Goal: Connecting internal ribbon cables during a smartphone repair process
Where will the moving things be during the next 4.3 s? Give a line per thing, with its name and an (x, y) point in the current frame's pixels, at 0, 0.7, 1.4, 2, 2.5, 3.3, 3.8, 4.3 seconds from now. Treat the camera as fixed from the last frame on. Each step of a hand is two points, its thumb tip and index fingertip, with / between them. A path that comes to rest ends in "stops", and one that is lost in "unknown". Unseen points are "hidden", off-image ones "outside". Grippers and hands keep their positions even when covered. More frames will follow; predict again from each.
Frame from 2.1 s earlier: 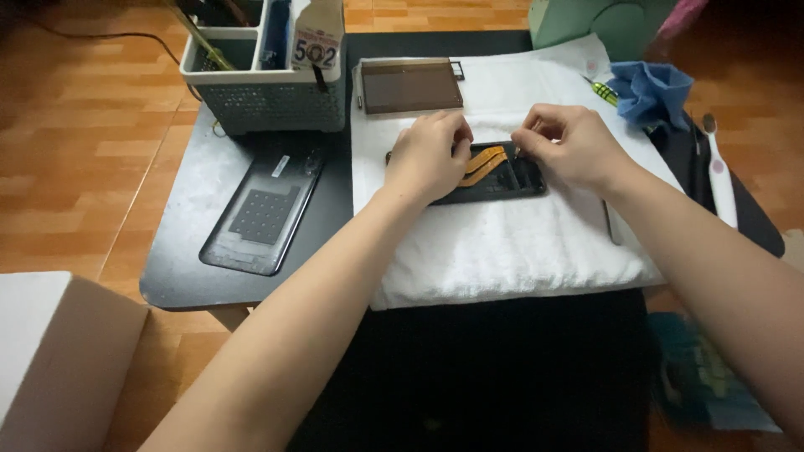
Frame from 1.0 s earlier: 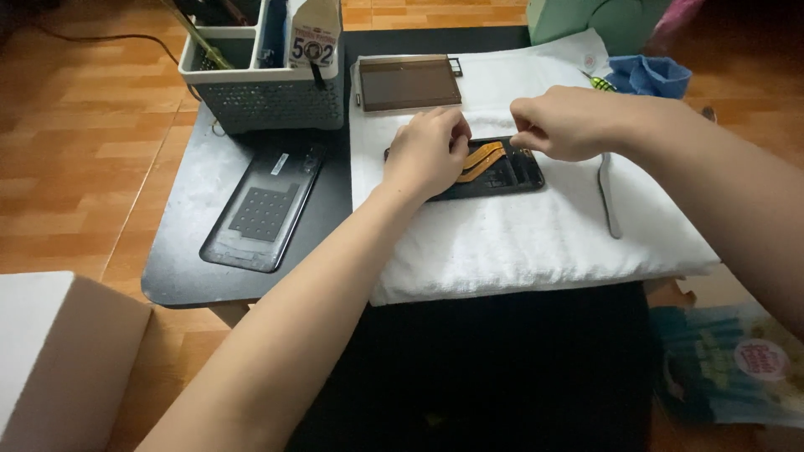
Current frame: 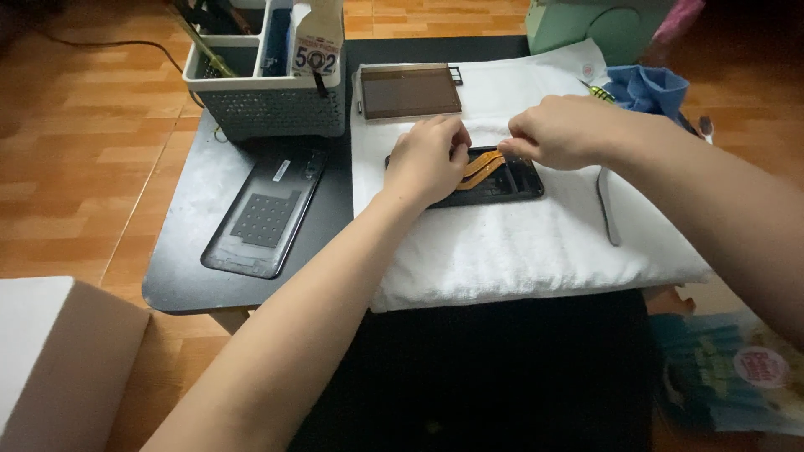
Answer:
left hand: (459, 146)/(464, 148) (458, 146)/(463, 148) (459, 145)/(461, 149) (460, 146)/(463, 149) (459, 147)/(464, 146) (457, 145)/(460, 149) (428, 83)/(446, 89) (454, 102)/(453, 100)
right hand: (506, 144)/(534, 157) (510, 139)/(524, 151) (497, 141)/(541, 158) (513, 148)/(532, 158) (514, 146)/(537, 164) (514, 139)/(544, 167) (519, 131)/(533, 153) (523, 134)/(532, 156)

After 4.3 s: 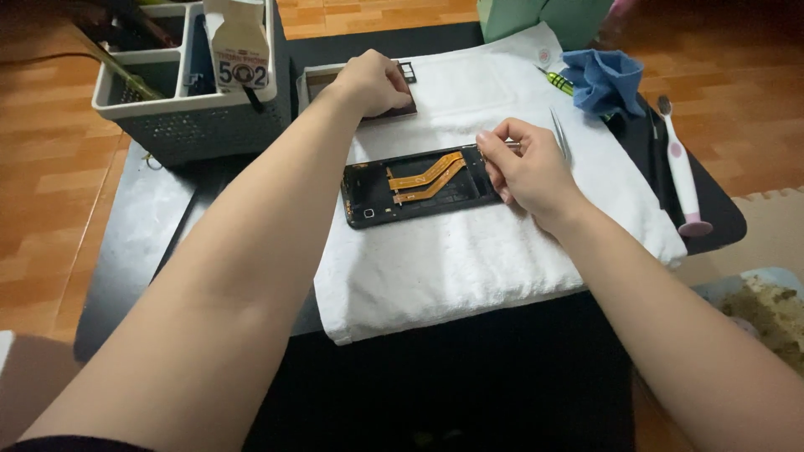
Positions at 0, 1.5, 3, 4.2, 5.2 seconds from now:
small silver screwdriver: (510, 144) (500, 132) (490, 113) (495, 89) (480, 151)
left hand: (409, 101)/(407, 99) (403, 106)/(418, 109) (461, 123)/(468, 126) (467, 107)/(453, 98) (424, 152)/(433, 150)
right hand: (479, 135)/(490, 158) (482, 132)/(485, 139) (483, 105)/(481, 117) (488, 76)/(493, 91) (472, 145)/(478, 152)

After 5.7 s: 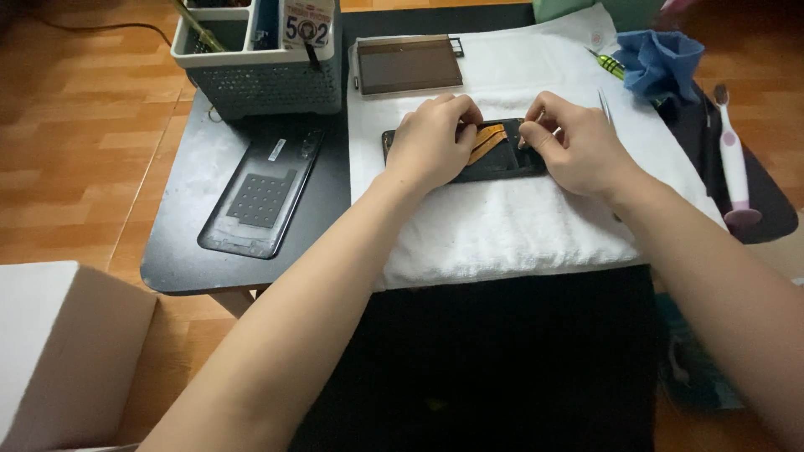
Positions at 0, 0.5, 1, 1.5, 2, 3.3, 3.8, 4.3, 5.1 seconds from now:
small silver screwdriver: (529, 129) (532, 127) (531, 128) (532, 126) (529, 124) (555, 107) stops
left hand: (468, 129)/(476, 125) (467, 130)/(477, 126) (467, 131)/(475, 127) (468, 129)/(476, 126) (468, 130)/(476, 126) (535, 154)/(520, 146) (537, 139)/(528, 144) (531, 141)/(526, 140) (538, 134)/(512, 151)
right hand: (516, 123)/(525, 134) (522, 121)/(528, 129) (520, 131)/(526, 133) (517, 121)/(524, 129) (518, 121)/(522, 133) (547, 99)/(543, 108) (547, 99)/(543, 115) (540, 99)/(541, 115) (541, 96)/(547, 117)

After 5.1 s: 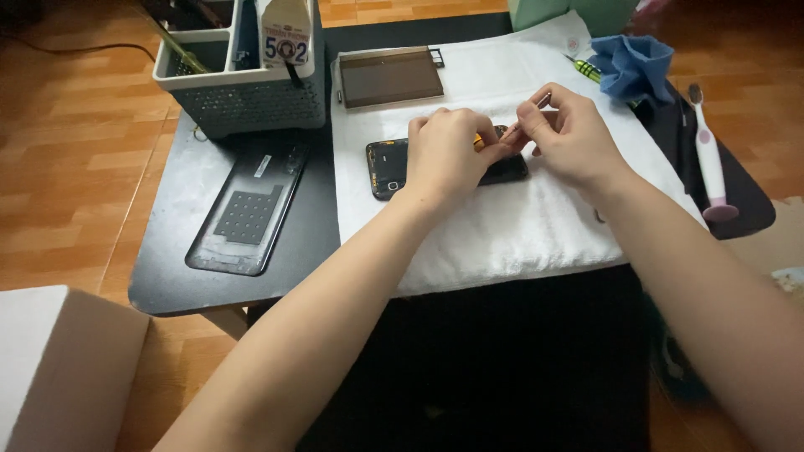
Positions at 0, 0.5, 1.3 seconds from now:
left hand: (517, 142)/(493, 159) (515, 151)/(496, 157) (508, 159)/(495, 160)

